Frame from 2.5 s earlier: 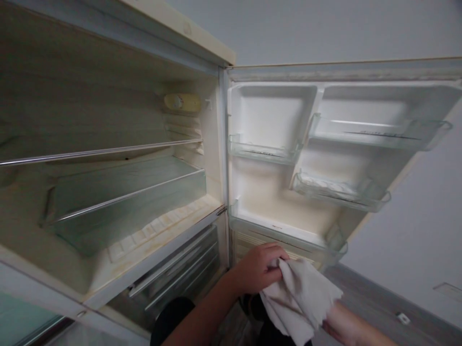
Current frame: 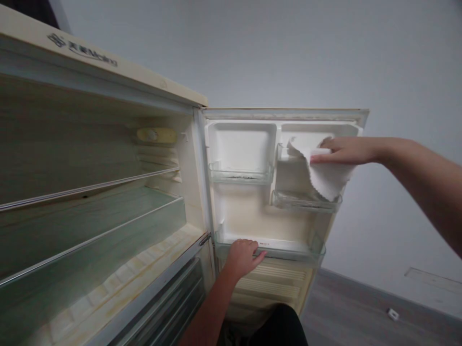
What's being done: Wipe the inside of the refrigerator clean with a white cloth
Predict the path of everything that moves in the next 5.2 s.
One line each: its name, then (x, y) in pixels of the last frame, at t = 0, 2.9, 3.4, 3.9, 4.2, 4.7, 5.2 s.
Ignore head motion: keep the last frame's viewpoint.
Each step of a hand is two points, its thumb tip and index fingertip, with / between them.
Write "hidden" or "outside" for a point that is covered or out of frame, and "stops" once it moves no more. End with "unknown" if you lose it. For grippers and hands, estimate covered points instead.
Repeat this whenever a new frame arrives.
white cloth: (323, 165) (290, 167) (291, 166) (292, 164) (287, 150) hidden hidden
right hand: (306, 160)/(316, 159) (271, 160)/(280, 154) (272, 164)/(281, 159) (275, 157)/(276, 145) (277, 135)/(276, 132) unknown

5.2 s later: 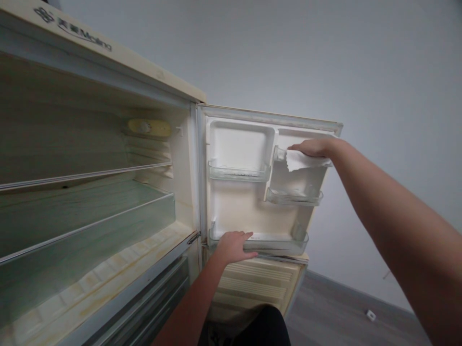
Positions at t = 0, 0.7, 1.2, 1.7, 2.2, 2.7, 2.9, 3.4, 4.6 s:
white cloth: hidden (314, 158) (295, 158) (284, 157) (284, 154) (274, 212) (278, 200) (297, 199) (275, 211)

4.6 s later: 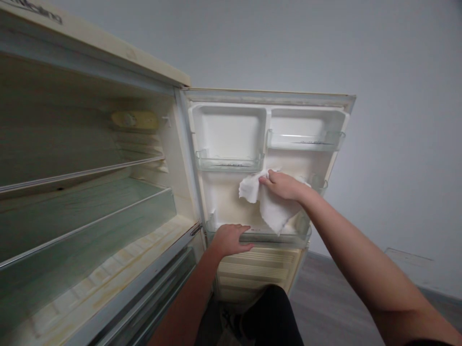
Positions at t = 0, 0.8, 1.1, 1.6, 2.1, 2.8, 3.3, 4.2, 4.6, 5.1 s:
white cloth: (273, 200) (289, 201) (285, 196) (275, 193) (265, 183) (300, 176) (294, 176) (293, 174) (286, 175) (283, 179)
right hand: (259, 178)/(265, 180) (285, 195)/(286, 185) (288, 193)/(289, 189) (271, 176)/(276, 186) (269, 152)/(260, 158) (319, 154)/(312, 146) (293, 168)/(301, 158) (290, 174)/(304, 155) (268, 171)/(266, 166) (278, 174)/(282, 173)

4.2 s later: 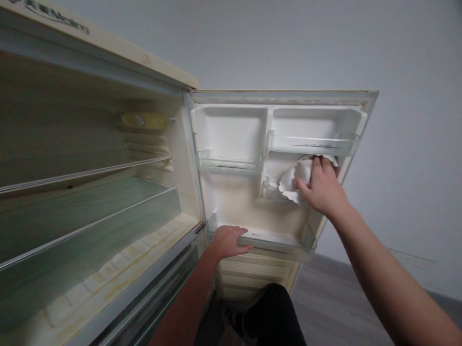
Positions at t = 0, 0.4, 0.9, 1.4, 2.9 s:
white cloth: (300, 179) (292, 179) (290, 183) (287, 183) (283, 174)
right hand: (296, 179)/(313, 159) (273, 175)/(271, 169) (284, 178)/(288, 176) (274, 173)/(270, 170) (283, 174)/(278, 167)

